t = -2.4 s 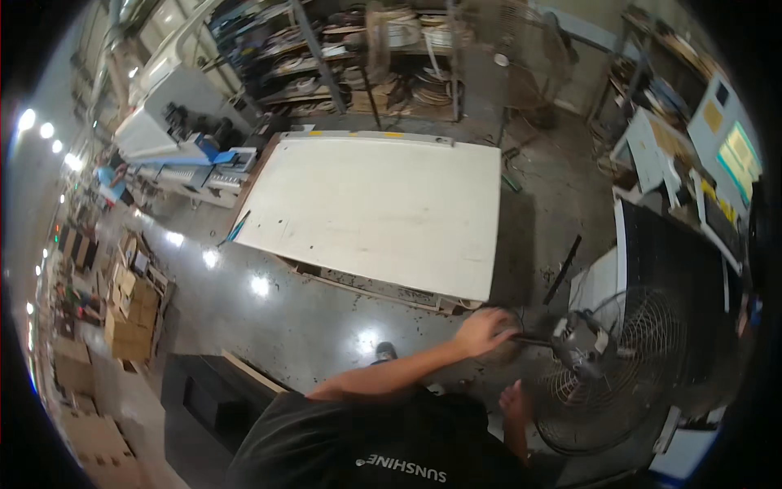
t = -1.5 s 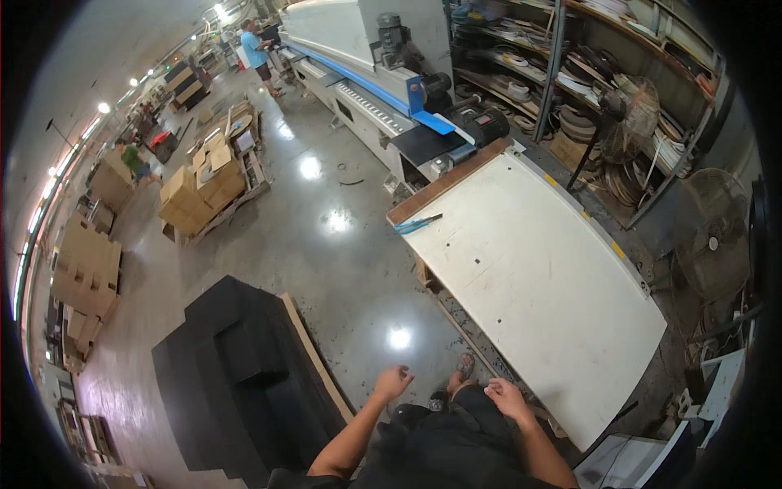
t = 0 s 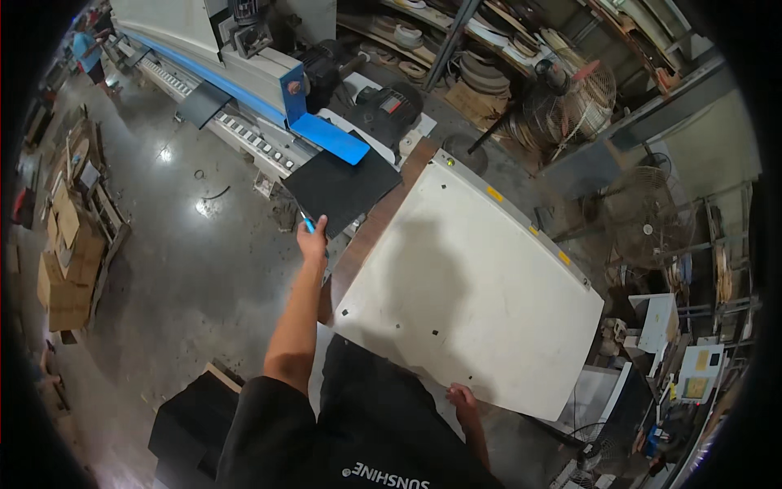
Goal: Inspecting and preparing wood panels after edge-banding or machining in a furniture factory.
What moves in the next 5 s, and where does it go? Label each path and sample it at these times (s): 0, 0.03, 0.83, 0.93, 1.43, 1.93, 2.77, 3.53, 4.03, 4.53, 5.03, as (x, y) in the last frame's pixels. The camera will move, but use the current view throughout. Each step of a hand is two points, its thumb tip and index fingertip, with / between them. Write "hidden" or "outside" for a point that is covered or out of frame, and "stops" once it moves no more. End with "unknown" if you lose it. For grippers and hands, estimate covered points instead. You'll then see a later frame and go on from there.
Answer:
blue utility knife: (307, 222) (311, 224) (362, 357) (365, 360) (404, 361) (456, 354) (341, 376) (369, 285) (366, 291) (357, 289) (346, 287)
black wood panel: (342, 183) (346, 185) (471, 334) (478, 337) (516, 350) (552, 377) (520, 373) (527, 377) stops
left hand: (324, 216)/(316, 220) (328, 218)/(319, 221) (387, 364)/(382, 356) (393, 366)/(389, 356) (431, 365)/(429, 365) (502, 371)/(496, 358) (374, 388)/(373, 381) (378, 308)/(369, 290) unknown
right hand: (454, 389)/(451, 384) (454, 390)/(452, 384) (500, 343)/(488, 332) (499, 353)/(491, 350) (538, 394)/(550, 370) (569, 385)/(562, 368) (560, 372)/(544, 372) (559, 367)/(569, 364) (545, 413)/(554, 405) (498, 436)/(503, 430) outside

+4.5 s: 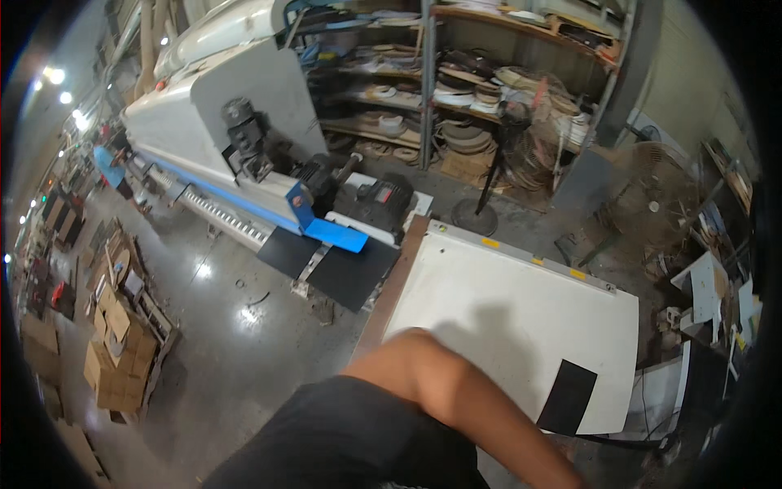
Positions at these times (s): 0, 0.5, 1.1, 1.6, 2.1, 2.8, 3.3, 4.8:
black wood panel: (354, 271) (354, 271) (354, 271) (354, 271) (354, 271) hidden hidden (467, 350)
black wood panel: (288, 252) (288, 252) (288, 252) (288, 252) (372, 278) (414, 300) (424, 307) (502, 363)
right hand: (558, 460)/(563, 452) outside unknown

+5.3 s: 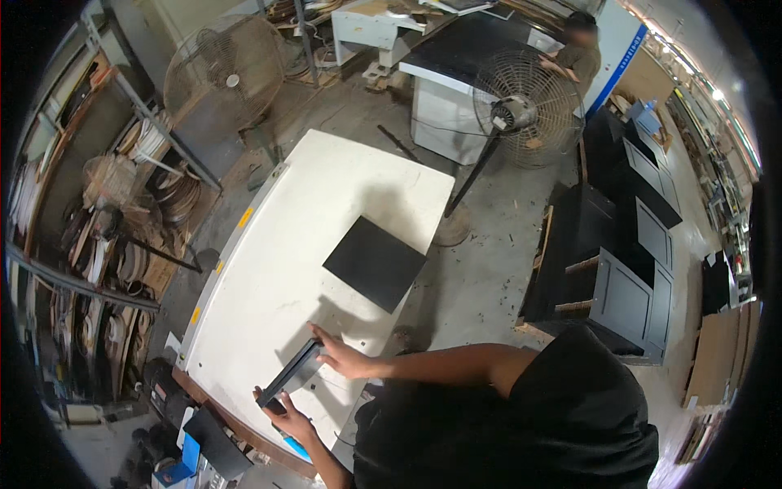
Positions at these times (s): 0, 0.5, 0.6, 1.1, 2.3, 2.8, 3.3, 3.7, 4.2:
black wood panel: (288, 372) (291, 372) (289, 374) (293, 376) (370, 271) (371, 260) stops
left hand: (283, 395)/(257, 391) (287, 395)/(261, 391) (288, 397)/(264, 392) (290, 396)/(267, 392) (361, 308)/(354, 308) (370, 296)/(360, 296) (379, 304)/(369, 306) (399, 315)/(377, 315) (396, 316)/(379, 318)
right hand: (319, 359)/(313, 323) (327, 356)/(321, 324) (327, 357)/(322, 325) (331, 354)/(324, 325) (385, 266)/(389, 247) (392, 258)/(399, 241) (405, 261)/(408, 247) (419, 268)/(419, 254) (430, 270)/(424, 258)

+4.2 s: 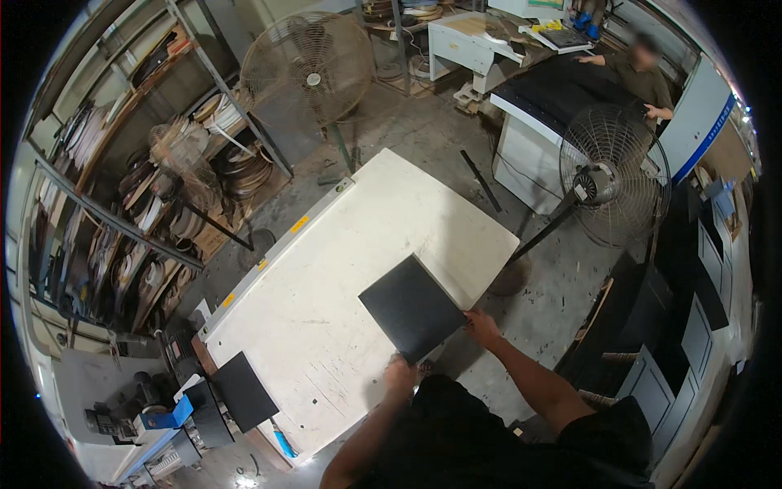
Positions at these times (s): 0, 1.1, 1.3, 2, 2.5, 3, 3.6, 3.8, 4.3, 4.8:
left hand: (417, 363)/(401, 360) (398, 373)/(384, 364) (361, 394)/(353, 387) (324, 424)/(319, 420) (326, 418)/(321, 411) (329, 422)/(326, 414) (312, 418)/(307, 410) (313, 419)/(309, 412) (304, 427)/(299, 425) (220, 423)/(204, 428)
right hand: (466, 326)/(465, 313) (466, 323)/(470, 312) (408, 387)/(398, 371) outside outside outside outside outside (310, 427)/(299, 408) (280, 386)/(293, 368)

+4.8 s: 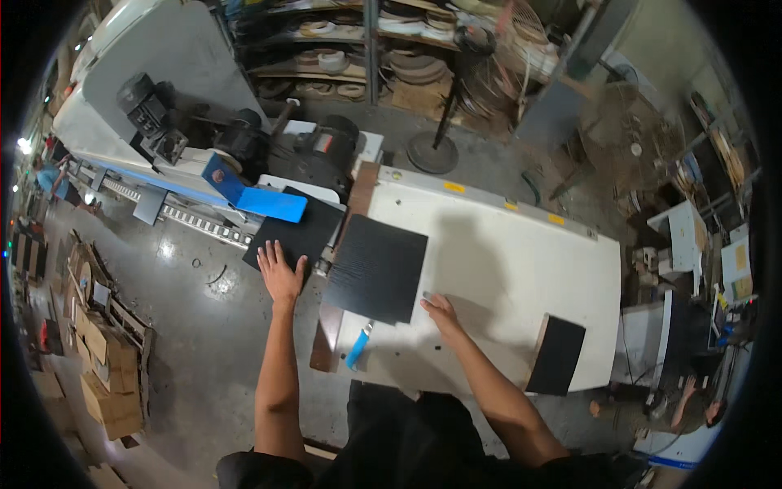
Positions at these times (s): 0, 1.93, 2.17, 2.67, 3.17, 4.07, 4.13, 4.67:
black wood panel: hidden hidden hidden hidden hidden (480, 358) (484, 357) (500, 363)
black wood panel: (376, 269) hidden hidden hidden hidden (548, 375) (553, 377) (570, 386)
black wood panel: (297, 232) (376, 269) (377, 269) hidden hidden (491, 350) (496, 350) (511, 357)
black wood panel: (149, 204) (254, 240) (288, 240) (388, 249) (413, 272) (565, 370) (571, 373) (587, 383)
left hand: (305, 258)/(277, 242) (224, 233)/(221, 249) (249, 246)/(246, 260) (346, 281)/(328, 278) (346, 282)/(336, 276) (432, 355)/(436, 339) (438, 353)/(441, 337) (465, 365)/(457, 330)
right hand: (422, 302)/(434, 295) (410, 292)/(425, 287) (411, 289)/(424, 286) (405, 286)/(424, 283) (393, 282)/(411, 284) (504, 371)/(517, 346) (507, 369)/(523, 344) (507, 373)/(540, 344)

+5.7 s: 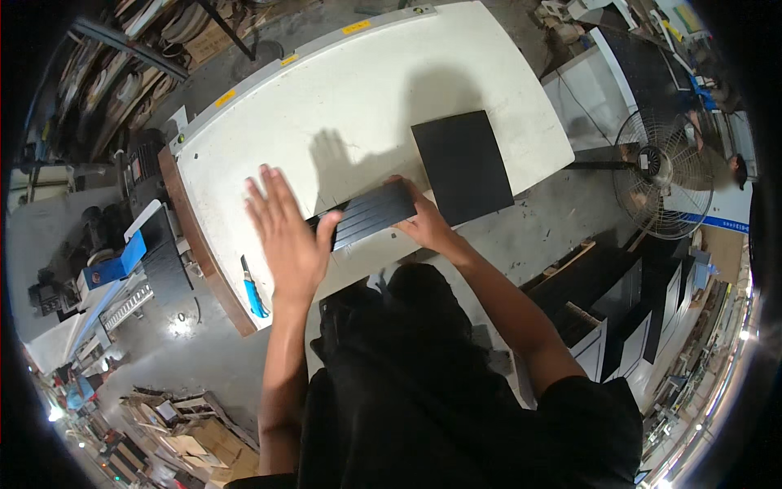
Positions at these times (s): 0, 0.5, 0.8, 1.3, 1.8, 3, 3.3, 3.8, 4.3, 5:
black wood panel: (370, 222) (338, 233) (325, 238) (353, 231) hidden hidden hidden hidden hidden hidden
black wood panel: (368, 216) (336, 224) (322, 229) (351, 224) hidden hidden hidden hidden hidden hidden
black wood panel: (365, 209) (334, 216) (320, 221) (348, 217) hidden hidden hidden hidden hidden hidden
black wood panel: (363, 203) (332, 207) (318, 212) (347, 210) (366, 185) (455, 168) (454, 167) (453, 168) (463, 170) (485, 157)
left hand: (343, 211)/(275, 170) (469, 171)/(416, 118) (434, 205)/(390, 148) (327, 260)/(289, 224) (337, 238)/(321, 211) (434, 177)/(416, 180) (429, 143)/(419, 154) (436, 192)/(429, 194) (448, 205)/(432, 202) (443, 202)/(424, 186)
right hand: (386, 226)/(396, 176) (396, 216)/(393, 182) (398, 216)/(397, 177) (385, 227)/(396, 178) (403, 207)/(411, 173) (484, 155)/(481, 150) (475, 127)/(476, 131) (501, 188)/(494, 179) (507, 188)/(498, 180) (526, 158)/(519, 149)

